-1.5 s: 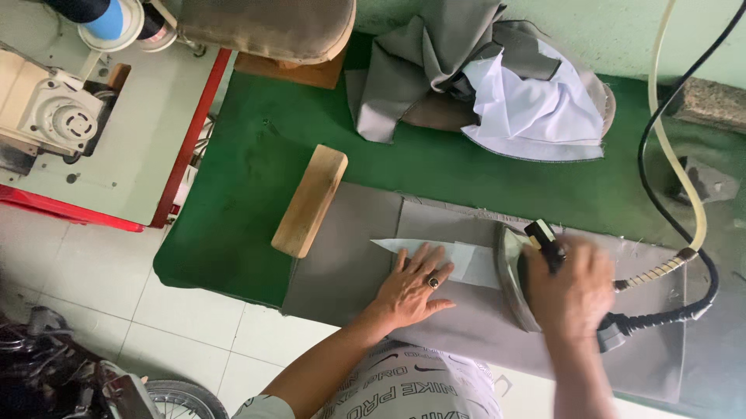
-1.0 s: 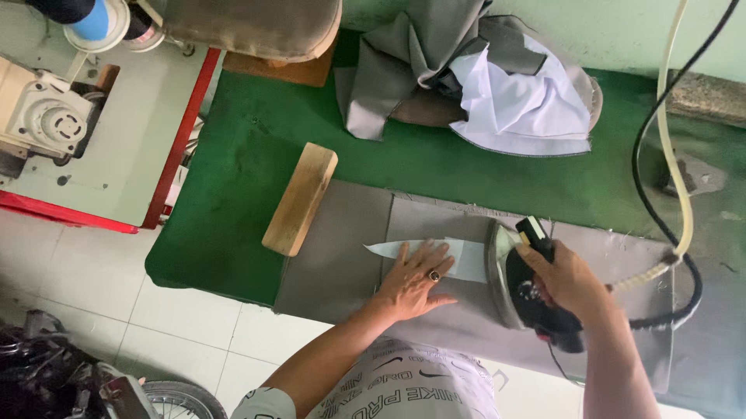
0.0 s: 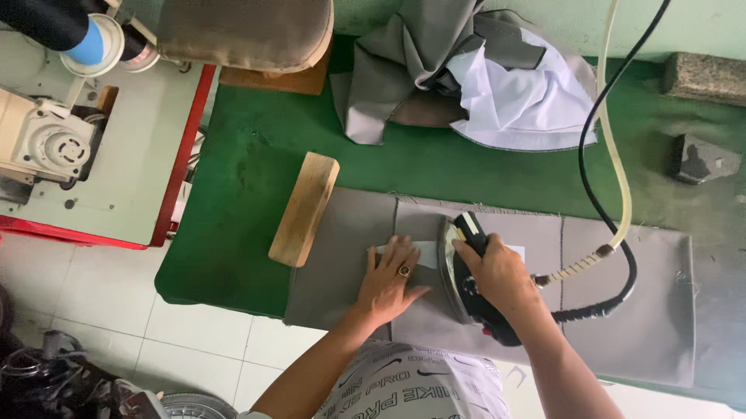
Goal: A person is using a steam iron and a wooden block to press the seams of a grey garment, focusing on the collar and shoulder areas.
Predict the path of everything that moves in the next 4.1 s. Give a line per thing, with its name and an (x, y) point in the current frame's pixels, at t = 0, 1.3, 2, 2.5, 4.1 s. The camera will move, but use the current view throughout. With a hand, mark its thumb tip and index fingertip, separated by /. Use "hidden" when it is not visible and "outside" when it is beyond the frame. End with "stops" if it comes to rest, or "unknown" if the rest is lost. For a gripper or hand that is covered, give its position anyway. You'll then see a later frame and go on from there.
steam iron: (476, 279) (451, 272) (435, 283) (436, 257) (449, 271)
left hand: (432, 293)/(419, 255) (408, 265)/(410, 272) (351, 182)/(327, 144) (375, 237)/(366, 219) (285, 344)/(252, 353)
right hand: (455, 250)/(485, 261) (432, 243)/(463, 254) (412, 238)/(441, 250) (411, 232)/(443, 232) (421, 274)/(442, 254)

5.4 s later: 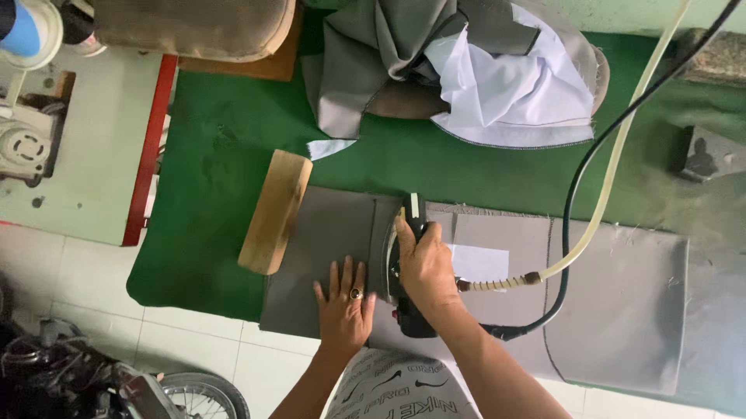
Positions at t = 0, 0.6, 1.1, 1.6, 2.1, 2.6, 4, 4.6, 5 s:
steam iron: (410, 268) (419, 281) (457, 284) (455, 296) (430, 282) (427, 283) (465, 290) (508, 269) (512, 323)
left hand: (374, 301)/(362, 270) (385, 282)/(375, 250) (403, 265)/(383, 237) (389, 267)/(374, 240) (402, 307)/(373, 281) (400, 306)/(372, 281) (425, 300)/(395, 270) stops
right hand: (415, 255)/(402, 222) (395, 259)/(423, 263) (434, 262)/(463, 255) (426, 294)/(451, 277) (400, 288)/(424, 269) (396, 289)/(420, 268) (442, 289)/(463, 272) (496, 247)/(520, 249) (495, 311)/(518, 305)

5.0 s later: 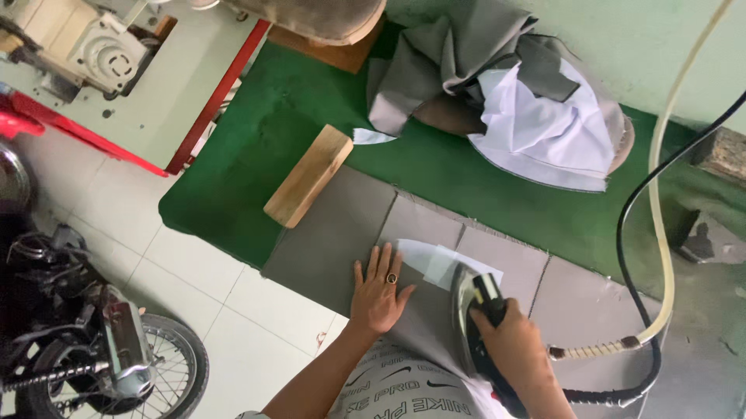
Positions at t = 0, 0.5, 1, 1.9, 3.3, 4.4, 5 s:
steam iron: (490, 333) (452, 299) (430, 268) (417, 258) (436, 276) (462, 279) (455, 272)
left hand: (414, 292)/(400, 257) (412, 291)/(395, 257) (398, 291)/(380, 261) (378, 288)/(370, 263) (375, 287)/(369, 262) (389, 287)/(375, 259) (392, 289)/(375, 259)
right hand: (477, 316)/(499, 320) (437, 280)/(460, 279) (410, 253)/(432, 248) (410, 220)/(422, 235) (402, 271)/(419, 266) (447, 279)/(456, 278) (436, 274)/(445, 267)

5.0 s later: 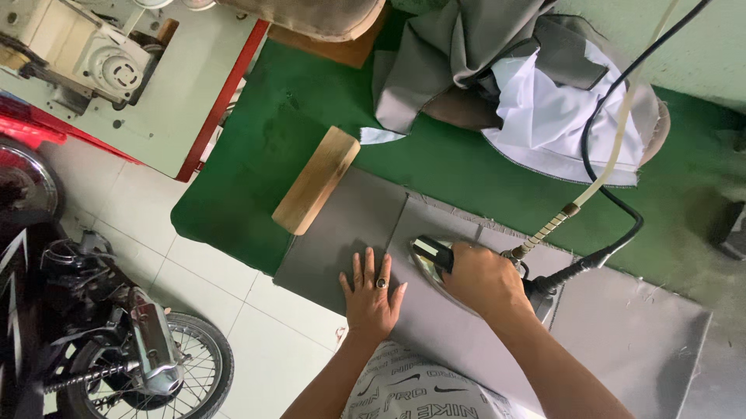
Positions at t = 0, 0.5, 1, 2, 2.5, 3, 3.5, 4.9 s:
steam iron: (471, 277) (465, 269) (460, 265) (476, 316) (511, 332) (497, 313) (487, 337) (408, 234)
left hand: (405, 292)/(387, 262) (405, 292)/(388, 262) (404, 292)/(387, 261) (400, 290)/(382, 263) (399, 290)/(383, 262) (399, 291)/(381, 263) (400, 290)/(382, 261) (387, 290)/(371, 261)
right hand: (450, 280)/(460, 271) (443, 275)/(457, 269) (439, 270)/(453, 261) (459, 317)/(466, 312) (502, 308)/(506, 315) (509, 288)/(513, 294) (466, 320)/(486, 328) (401, 204)/(421, 217)

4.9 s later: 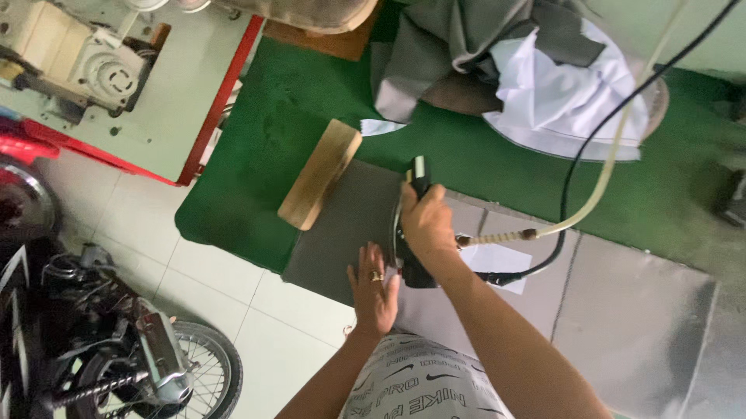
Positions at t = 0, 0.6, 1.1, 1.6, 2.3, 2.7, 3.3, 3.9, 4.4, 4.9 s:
steam iron: (415, 223) (498, 303) (519, 286) (519, 255) (522, 328) (483, 301) (431, 248) (477, 278) (534, 304) (570, 329)
wooden block: (321, 175) (321, 175) (321, 175) (321, 175) (321, 175) (321, 175) (321, 175) (326, 187) (423, 256) (464, 257)
left hand: (397, 281)/(380, 253) (447, 302)/(432, 264) (447, 300)/(432, 264) (444, 299)/(432, 264) (442, 298)/(429, 263) (431, 294)/(411, 260) (346, 197)/(317, 168) (355, 198)/(327, 166) (437, 292)/(456, 249) (475, 290)/(502, 256)
right hand: (407, 194)/(427, 206) (479, 271)/(500, 282) (514, 248)/(527, 263) (521, 220)/(537, 239) (518, 295)/(529, 308) (455, 278)/(478, 285) (401, 226)/(426, 218) (446, 270)/(467, 258) (515, 281)/(533, 280) (560, 302)/(582, 312)

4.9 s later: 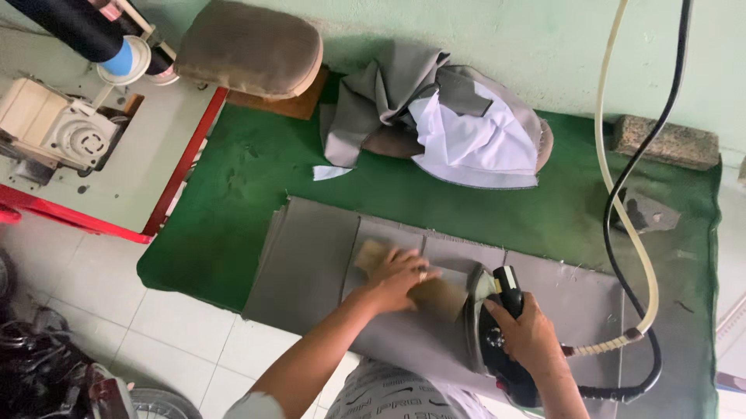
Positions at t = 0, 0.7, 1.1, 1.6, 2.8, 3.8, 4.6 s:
steam iron: (504, 335) (466, 326) (461, 308) (411, 316) (409, 296) (623, 292) (630, 268)
wooden block: (410, 280) (380, 273) (348, 272) (322, 250) (293, 253) (443, 279) (306, 236)
left hand: (422, 310)/(442, 276) (395, 298)/(404, 258) (374, 292)/(370, 252) (349, 261)/(330, 227) (321, 259)/(291, 231) (456, 312)/(470, 271) (338, 249)/(322, 214)
right hand: (491, 311)/(513, 319) (453, 302)/(472, 306) (453, 288)/(475, 288) (407, 321)/(423, 307) (400, 322)/(405, 314) (627, 276)/(647, 294) (643, 234)/(648, 251)

